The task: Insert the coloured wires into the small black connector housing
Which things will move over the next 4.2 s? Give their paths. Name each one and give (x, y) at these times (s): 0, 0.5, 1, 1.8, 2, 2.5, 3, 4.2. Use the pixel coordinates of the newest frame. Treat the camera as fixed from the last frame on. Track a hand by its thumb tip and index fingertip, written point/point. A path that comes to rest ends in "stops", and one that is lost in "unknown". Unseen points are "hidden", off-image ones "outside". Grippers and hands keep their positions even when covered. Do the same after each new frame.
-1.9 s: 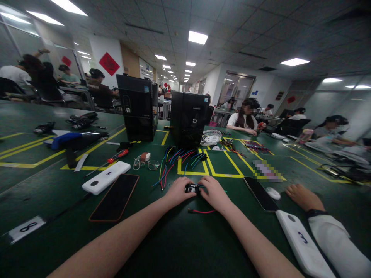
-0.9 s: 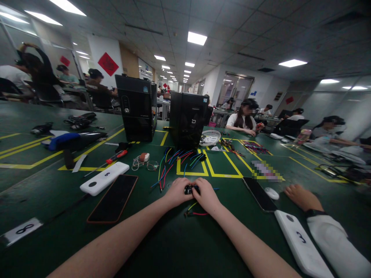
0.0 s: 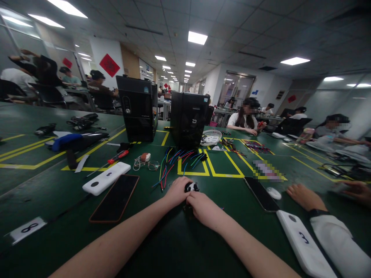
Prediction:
small black connector housing: (192, 188) (192, 187) (191, 186) (192, 187) (196, 187) (233, 181) (237, 180) (237, 180)
bunch of coloured wires: (188, 207) (200, 207) (192, 199) (198, 195) (199, 194) hidden hidden (248, 192)
right hand: (194, 207)/(187, 205) (209, 216)/(204, 213) (201, 200)/(195, 197) (199, 187)/(196, 182) (201, 190)/(202, 186) (236, 178)/(237, 179) (243, 171)/(241, 171) (246, 171)/(247, 173)

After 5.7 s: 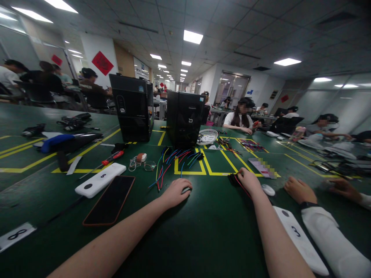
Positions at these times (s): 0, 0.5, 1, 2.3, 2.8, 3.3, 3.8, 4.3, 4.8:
bunch of coloured wires: (243, 189) (243, 187) (243, 187) (246, 191) (245, 191) (245, 190) (242, 190) (242, 190) (241, 196)
right hand: (239, 174)/(238, 174) (239, 173)/(238, 175) (239, 174)/(237, 173) (248, 170)/(251, 168) unknown

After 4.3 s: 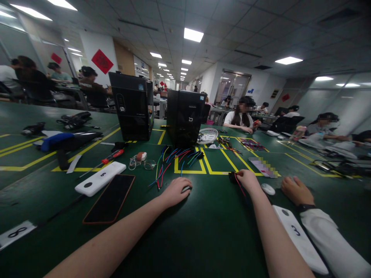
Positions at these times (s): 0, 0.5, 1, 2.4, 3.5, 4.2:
small black connector housing: (233, 178) (232, 177) (186, 186) (185, 186) (188, 187) (188, 188)
bunch of coloured wires: (242, 188) (241, 195) hidden (212, 190) (210, 203) (196, 204)
left hand: (190, 190)/(193, 188) (190, 191)/(193, 188) (189, 191)/(190, 178) (189, 191)/(188, 184) stops
right hand: (237, 176)/(235, 176) (234, 175)/(236, 178) (194, 190)/(187, 184) (189, 191)/(187, 191) (189, 186)/(188, 186) (200, 206)/(194, 199)

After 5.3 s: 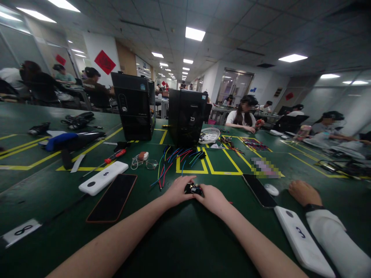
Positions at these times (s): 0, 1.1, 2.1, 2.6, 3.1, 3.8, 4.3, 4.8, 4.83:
small black connector housing: (192, 189) (237, 178) stops
bunch of coloured wires: (201, 194) hidden hidden (252, 193) (251, 190) (250, 196) (248, 193) stops
left hand: (196, 196)/(197, 178) (192, 191)/(196, 180) (192, 192)/(196, 187) stops
right hand: (194, 195)/(198, 191) (244, 170)/(248, 174) (241, 175)/(238, 173) (242, 172)/(241, 174) (246, 175)/(244, 172) (241, 181)/(238, 183) (245, 173)/(242, 172) (241, 175)/(240, 178) (240, 174)/(240, 178)

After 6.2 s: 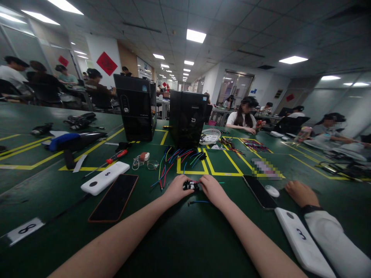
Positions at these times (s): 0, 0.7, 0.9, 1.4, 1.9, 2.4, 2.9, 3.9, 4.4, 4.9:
small black connector housing: (190, 185) (191, 186) (189, 186) (190, 188) (190, 187) (192, 187) (192, 187) (222, 183) (236, 180) (235, 179)
bunch of coloured wires: (202, 193) (201, 193) (200, 195) (204, 197) (199, 201) (194, 207) (192, 207) hidden hidden hidden
left hand: (193, 191)/(192, 183) (193, 190)/(192, 183) (193, 191)/(193, 184) (194, 194)/(194, 186) (195, 193)/(194, 184) (194, 193)/(195, 183) (193, 192)/(194, 184) (194, 192)/(197, 176) (194, 193)/(198, 180) (194, 193)/(198, 179)
right hand: (202, 184)/(199, 185) (202, 181)/(199, 180) (195, 187)/(191, 183) (197, 185)/(194, 185) (200, 192)/(196, 192) (201, 207)/(194, 204) (197, 206)/(192, 202) (220, 184)/(226, 186) (243, 172)/(243, 169) (238, 176)/(234, 172)

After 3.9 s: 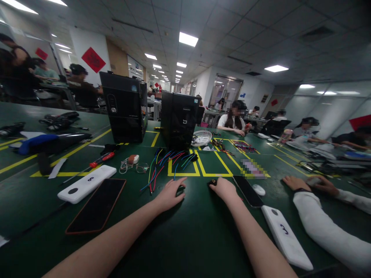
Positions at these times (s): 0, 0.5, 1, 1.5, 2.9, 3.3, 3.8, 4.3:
small black connector housing: (213, 184) (226, 180) (225, 179) (225, 178) (225, 180) (225, 180) (224, 180) (222, 178)
left hand: (185, 195)/(188, 178) (185, 195)/(189, 182) (185, 195)/(189, 181) (185, 195)/(189, 181) (185, 195)/(189, 186) stops
right hand: (211, 185)/(217, 187) (233, 173)/(232, 170) (228, 176)/(225, 173) (226, 176)/(226, 174) (232, 180)/(227, 180) (232, 174)/(230, 175) (230, 173)/(228, 173) (221, 175)/(225, 177)

